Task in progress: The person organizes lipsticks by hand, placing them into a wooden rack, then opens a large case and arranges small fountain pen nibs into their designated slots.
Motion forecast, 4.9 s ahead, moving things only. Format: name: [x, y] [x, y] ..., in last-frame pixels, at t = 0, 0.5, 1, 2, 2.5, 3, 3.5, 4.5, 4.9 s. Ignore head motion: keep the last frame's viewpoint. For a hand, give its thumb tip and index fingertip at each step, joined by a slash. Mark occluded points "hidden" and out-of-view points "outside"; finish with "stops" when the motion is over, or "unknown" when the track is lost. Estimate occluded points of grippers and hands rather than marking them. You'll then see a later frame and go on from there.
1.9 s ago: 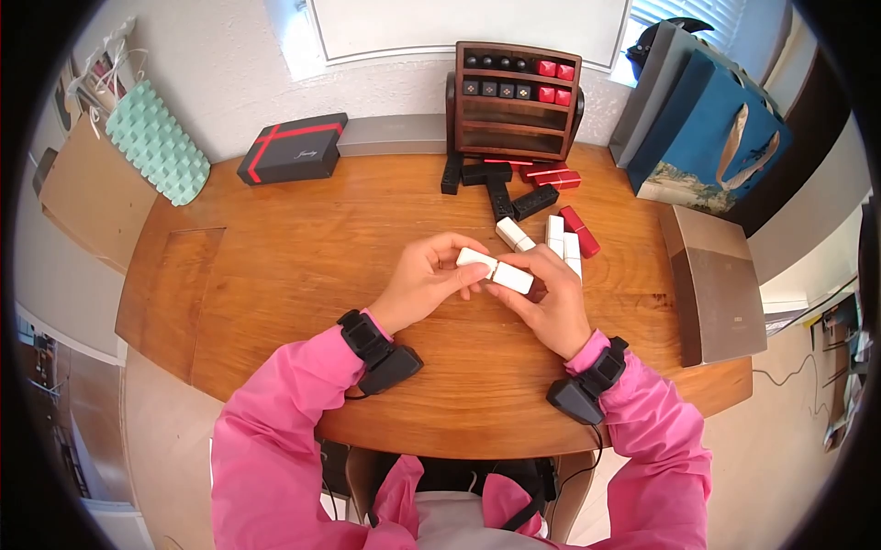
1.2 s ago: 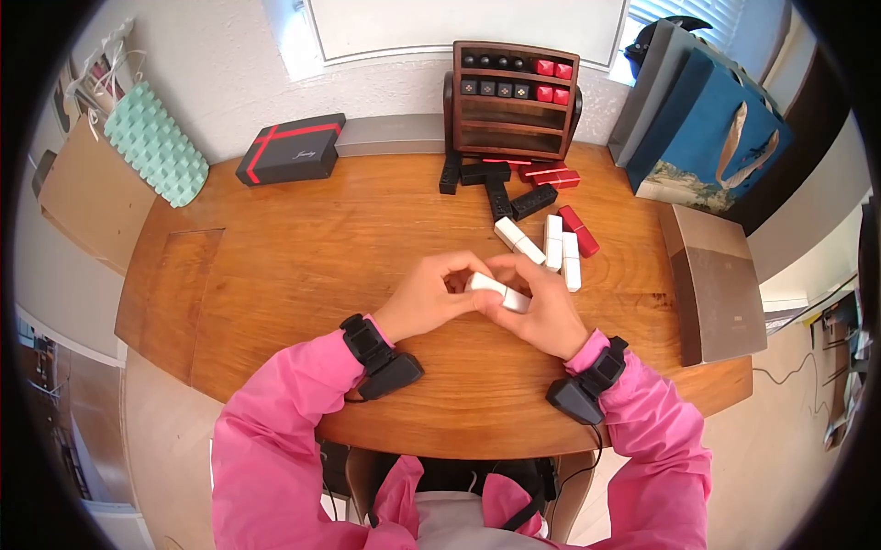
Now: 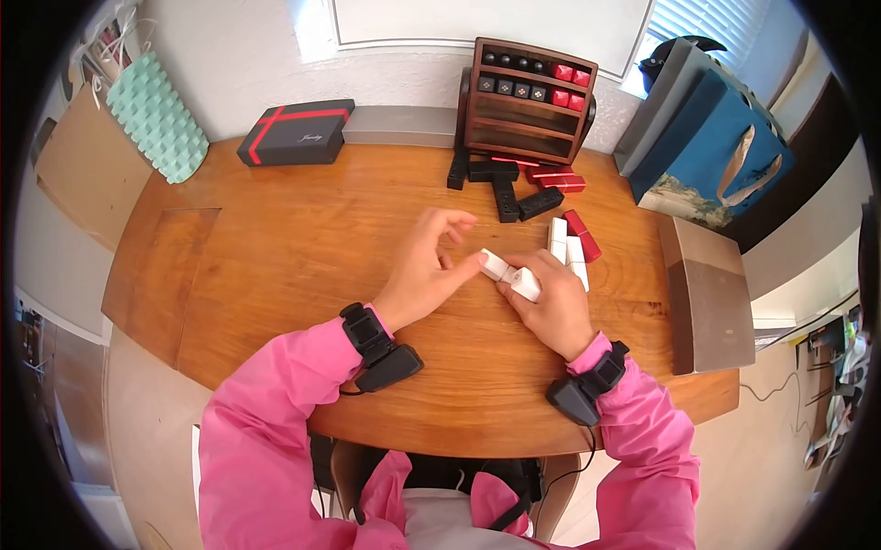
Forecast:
white lipstick: [500, 268] [490, 264] [464, 235] [498, 253] [515, 247] [502, 278] [508, 303] [510, 306] [497, 275]
left hand: [477, 248]/[475, 218] [483, 252]/[483, 231] [453, 219]/[463, 214] [489, 263]/[498, 237] [484, 256]/[478, 237] [500, 287]/[490, 271] [504, 317]/[520, 295] [506, 319]/[522, 297] [499, 280]/[492, 262]
right hand: [508, 286]/[508, 260] [492, 285]/[497, 266] [496, 279]/[505, 255] [488, 304]/[493, 274] [499, 283]/[508, 257] [494, 292]/[517, 265] [492, 304]/[502, 276] [493, 312]/[494, 286] [492, 297]/[495, 272]

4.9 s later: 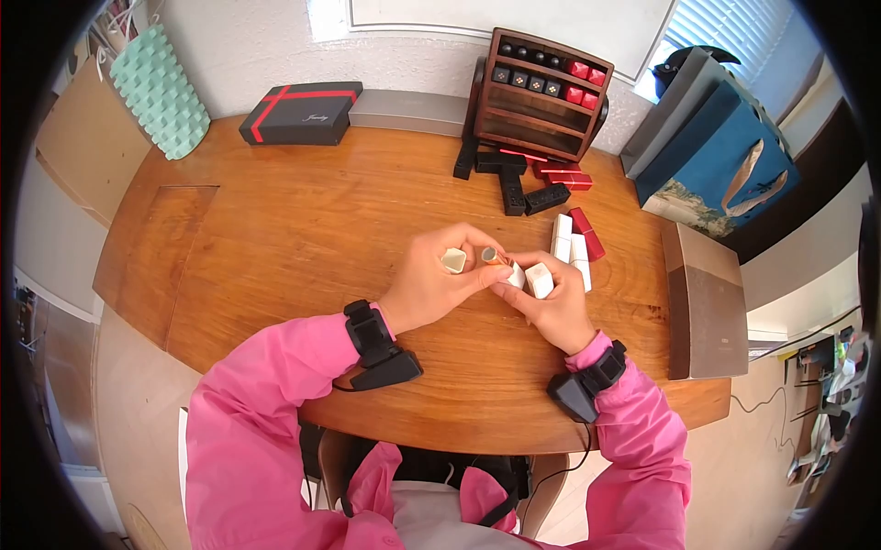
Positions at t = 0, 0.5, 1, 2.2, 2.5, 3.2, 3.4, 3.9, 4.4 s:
white lipstick: [540, 280] [538, 283] [557, 269] [546, 273] [548, 274] [544, 269] [529, 283] [517, 286] [534, 259]
white lipstick: [504, 268] [505, 274] [522, 252] [515, 254] [503, 252] [503, 261] [503, 280] [495, 283] [504, 259]
left hand: [505, 273]/[498, 254] [499, 252]/[461, 280] [474, 259]/[477, 230] [477, 234]/[485, 208] [486, 243]/[495, 219] [501, 277]/[506, 233] [503, 297]/[515, 258] [505, 298]/[520, 273] [502, 275]/[526, 255]
right hand: [496, 290]/[499, 265] [503, 283]/[506, 258] [511, 268]/[516, 241] [510, 271]/[516, 243] [504, 276]/[512, 249] [510, 269]/[513, 224] [489, 299]/[499, 222] [495, 304]/[498, 235] [502, 282]/[527, 215]

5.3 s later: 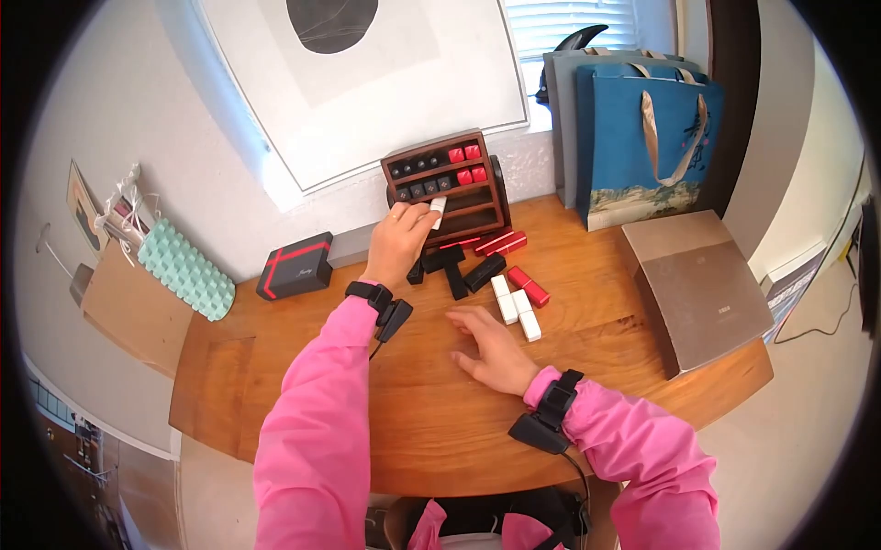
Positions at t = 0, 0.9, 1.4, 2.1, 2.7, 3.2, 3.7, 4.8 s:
white lipstick: [504, 298] [504, 298] [504, 298] [470, 323] [456, 345] [452, 348] [459, 342] [461, 361]
left hand: [428, 227]/[435, 213] [440, 246]/[437, 203] [449, 239]/[439, 202] [454, 330]/[462, 317] [441, 352]/[437, 327] [447, 363]/[440, 338] [406, 326]/[401, 316] [451, 370]/[441, 352]
right hand: [455, 355]/[452, 314] [454, 357]/[449, 318] [455, 358]/[448, 321] [449, 378]/[453, 370] [445, 361]/[443, 333] [446, 367]/[438, 340] [442, 359]/[436, 338] [453, 365]/[443, 344]

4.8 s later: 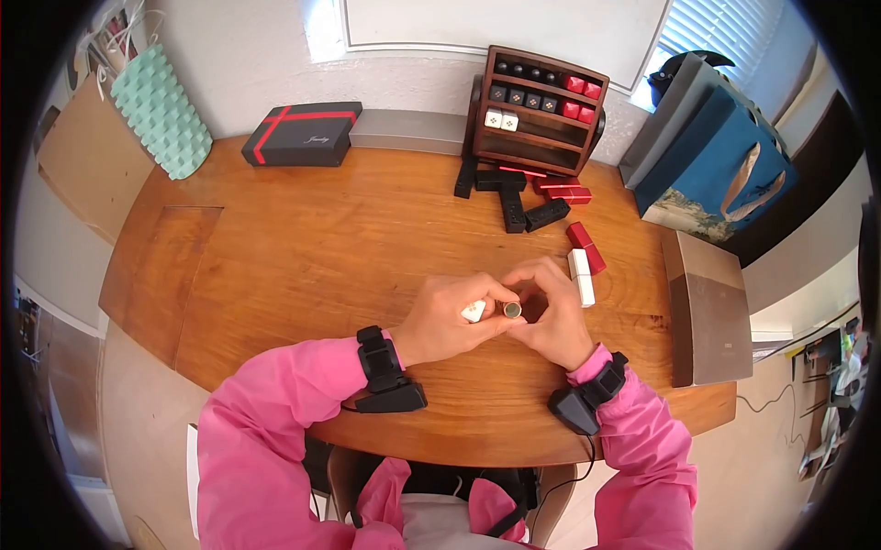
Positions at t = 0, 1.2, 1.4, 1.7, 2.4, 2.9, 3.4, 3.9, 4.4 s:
white lipstick: [512, 309] [514, 312] [512, 310] [507, 301] [514, 290] [516, 288] [510, 287] stops
left hand: [514, 320]/[513, 297] [511, 323]/[524, 299] [510, 323]/[516, 300] [513, 305]/[497, 292] [499, 275]/[480, 301] [498, 272]/[486, 283] [461, 238]/[468, 225] [486, 256]/[496, 250] [495, 273]/[494, 266]
right hand: [505, 312]/[504, 285] [503, 322]/[488, 291] [503, 321]/[489, 288] [498, 316]/[496, 287] [505, 302]/[514, 279] [506, 299]/[517, 277] [501, 301]/[512, 281] [507, 293]/[519, 266] [508, 298]/[519, 270]

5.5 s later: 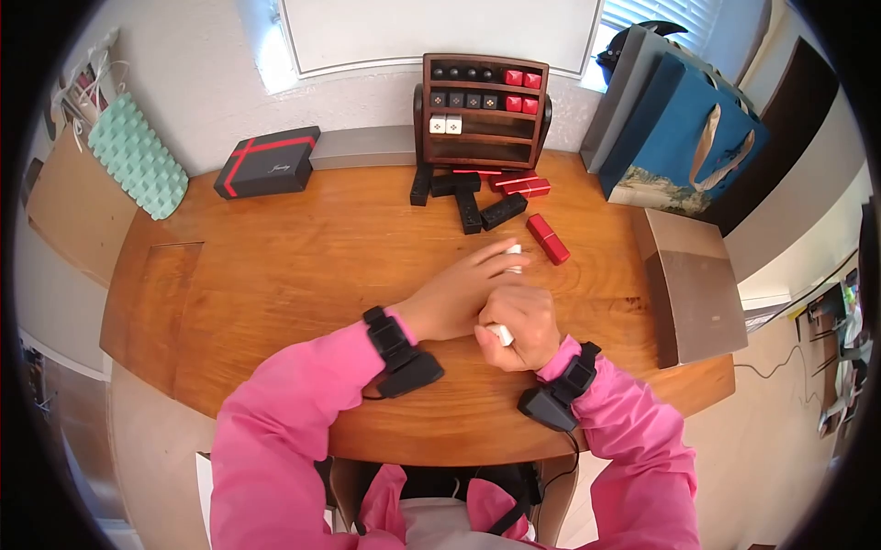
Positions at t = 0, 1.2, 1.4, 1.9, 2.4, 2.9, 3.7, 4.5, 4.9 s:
white lipstick: [501, 334] [512, 287] [521, 285] [502, 292] [499, 292] [498, 300] [496, 304] stops
white lipstick: [515, 258] [452, 280] [468, 281] [450, 283] [456, 291] [450, 293] [457, 307] [463, 316] [457, 308]
left hand: [503, 315]/[529, 284] [448, 285]/[447, 255] [455, 290]/[460, 270] [460, 295]/[456, 265] [435, 264]/[424, 243] [470, 309]/[454, 286] [469, 316]/[459, 300] [468, 329]/[477, 304] [464, 317]/[471, 296]
right hand: [472, 329]/[489, 324] [459, 300]/[470, 275] [466, 291]/[479, 266] [459, 305]/[467, 279] [459, 306]/[471, 285] [461, 311]/[459, 278] [462, 320]/[461, 289] [460, 329]/[451, 302] [462, 320]/[455, 292]

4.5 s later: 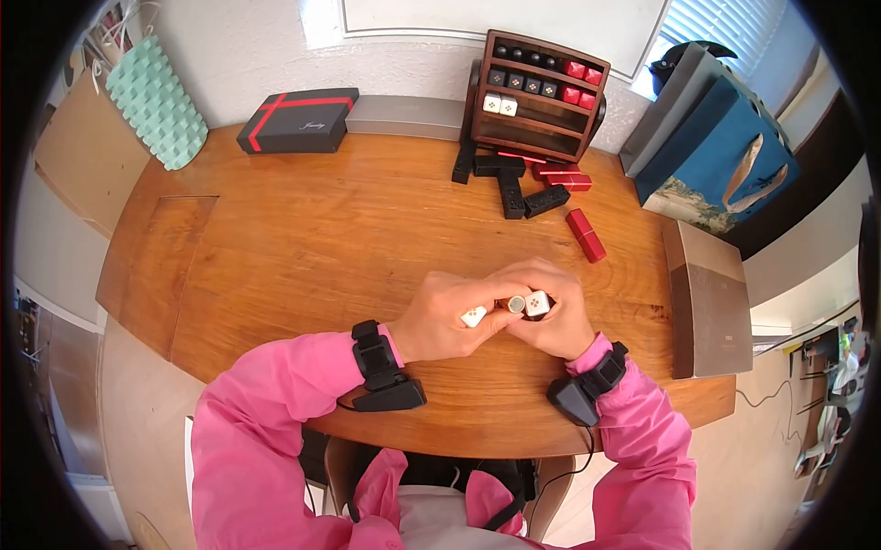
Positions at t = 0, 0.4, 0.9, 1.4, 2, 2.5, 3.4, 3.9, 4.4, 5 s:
white lipstick: [537, 302] [540, 298] [546, 290] [541, 293] [542, 287] [540, 289] [542, 287] [541, 292] [528, 286] [523, 293]
white lipstick: [516, 304] [511, 294] [506, 278] [506, 281] [511, 275] [506, 280] [502, 264] [499, 269] [501, 275] [500, 295]
left hand: [511, 317]/[526, 292] [509, 304]/[522, 283] [500, 270]/[486, 260] [493, 252]/[466, 287] [493, 262]/[476, 263] [467, 245]/[470, 224] [481, 257]/[483, 227] [493, 273]/[496, 245] [502, 290]/[506, 260] [510, 307]/[521, 275]
right hand: [498, 317]/[494, 287] [502, 307]/[500, 277] [505, 291]/[513, 268] [508, 291]/[512, 270] [502, 288]/[512, 266] [501, 291]/[503, 261] [502, 285]/[509, 257] [498, 295]/[503, 268] [509, 294]/[498, 235] [511, 307]/[495, 233]

